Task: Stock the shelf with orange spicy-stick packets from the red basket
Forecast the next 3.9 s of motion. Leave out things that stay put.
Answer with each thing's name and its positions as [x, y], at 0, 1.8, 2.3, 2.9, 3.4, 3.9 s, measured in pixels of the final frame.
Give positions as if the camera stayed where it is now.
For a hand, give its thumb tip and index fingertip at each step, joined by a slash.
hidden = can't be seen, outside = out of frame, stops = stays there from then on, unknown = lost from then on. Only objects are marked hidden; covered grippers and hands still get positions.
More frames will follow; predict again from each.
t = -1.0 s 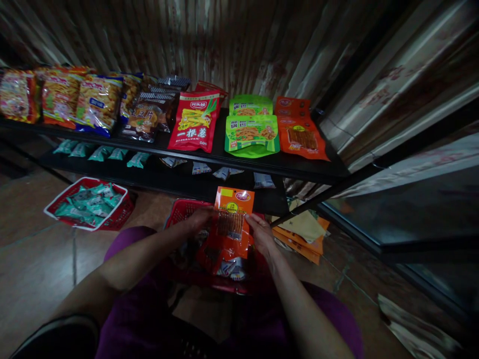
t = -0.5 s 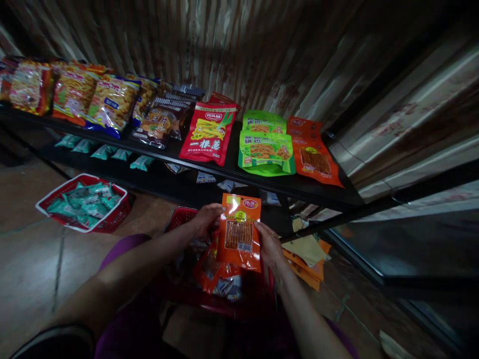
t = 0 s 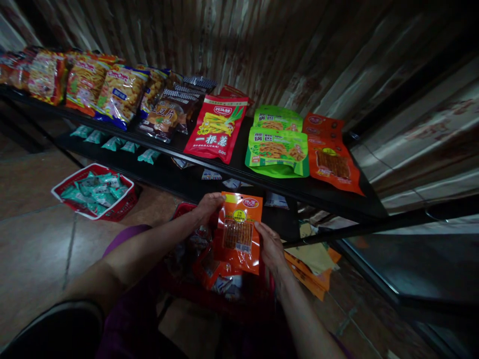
orange spicy-stick packet: [239, 233] [248, 233] [242, 227] [244, 228] [238, 218] [240, 214]
left hand: [227, 198]/[226, 203] [236, 222]/[231, 222] [230, 216]/[227, 216] [231, 216]/[228, 218] [224, 211]/[222, 211] [228, 216]/[230, 209]
right hand: [254, 223]/[255, 221] [268, 220]/[268, 221] [261, 221]/[262, 220] [260, 222]/[263, 220] [252, 227]/[251, 219] [253, 229]/[253, 218]

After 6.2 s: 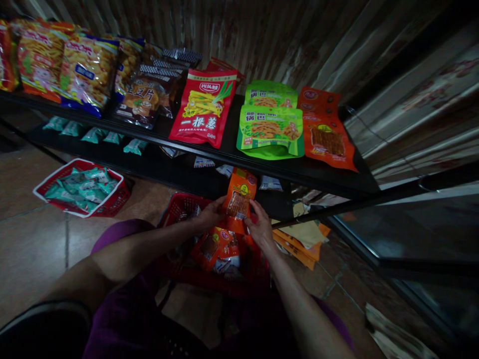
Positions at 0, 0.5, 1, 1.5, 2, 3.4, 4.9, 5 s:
orange spicy-stick packet: [239, 200] [239, 203] [238, 208] [233, 212] [230, 214] [234, 212] [243, 208] [243, 208]
left hand: [231, 218]/[235, 197] [231, 231]/[241, 216] [226, 220]/[238, 212] [220, 191]/[217, 190] [220, 188]/[214, 194] [222, 200]/[220, 201] [230, 213]/[231, 213] [231, 215]/[232, 214]

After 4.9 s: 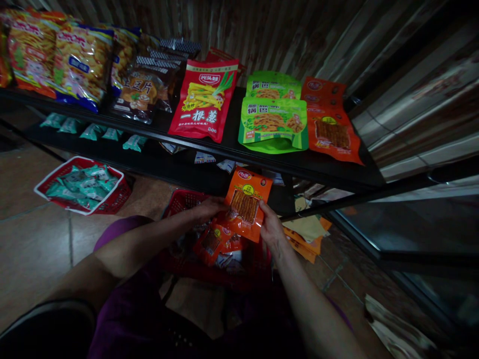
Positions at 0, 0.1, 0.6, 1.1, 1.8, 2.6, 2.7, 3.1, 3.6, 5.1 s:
orange spicy-stick packet: [245, 203] [245, 203] [243, 196] [238, 190] [237, 192] [251, 233] [254, 237] [271, 248] [289, 256] [364, 119]
left hand: [233, 209]/[233, 208] [233, 210]/[234, 209] [231, 208]/[232, 202] [228, 204]/[230, 197] [226, 206]/[229, 198] [233, 254]/[241, 242] [235, 257]/[242, 245] [253, 274]/[251, 248] [265, 283]/[265, 258] [346, 140]/[353, 127]
right hand: [258, 202]/[255, 200] [258, 203]/[256, 200] [252, 208]/[252, 201] [246, 218]/[246, 201] [247, 218]/[246, 201] [270, 264]/[262, 252] [272, 265]/[264, 255] [300, 285]/[282, 263] [319, 294]/[296, 267] [388, 130]/[371, 126]

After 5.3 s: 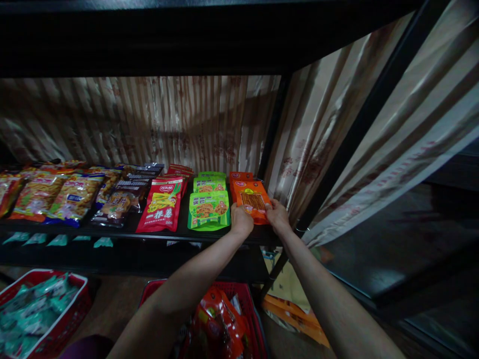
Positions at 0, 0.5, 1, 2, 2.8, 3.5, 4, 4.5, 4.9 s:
right hand: [267, 204]/[265, 200] [263, 203]/[263, 197] [263, 205]/[263, 200] [242, 183]/[243, 183] [245, 187]/[244, 187] [246, 181]/[245, 180] [245, 179]/[245, 178] [244, 180]/[244, 176] [254, 185]/[255, 183]

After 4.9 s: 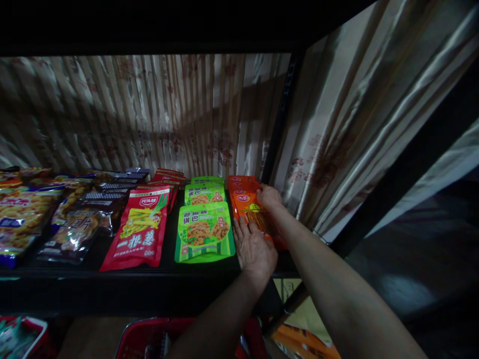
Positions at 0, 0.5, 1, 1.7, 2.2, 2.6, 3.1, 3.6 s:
left hand: [264, 239]/[250, 221] [262, 239]/[247, 222] [261, 239]/[243, 221] [256, 239]/[246, 223] [259, 239]/[246, 222] [254, 234]/[246, 221] [254, 235]/[247, 221] [259, 237]/[245, 219]
right hand: [257, 191]/[258, 188] [259, 202]/[260, 193] [258, 204]/[258, 198] [263, 209]/[261, 202] [257, 207]/[256, 199] [233, 202]/[237, 193] [231, 203]/[238, 192] [243, 205]/[243, 199]

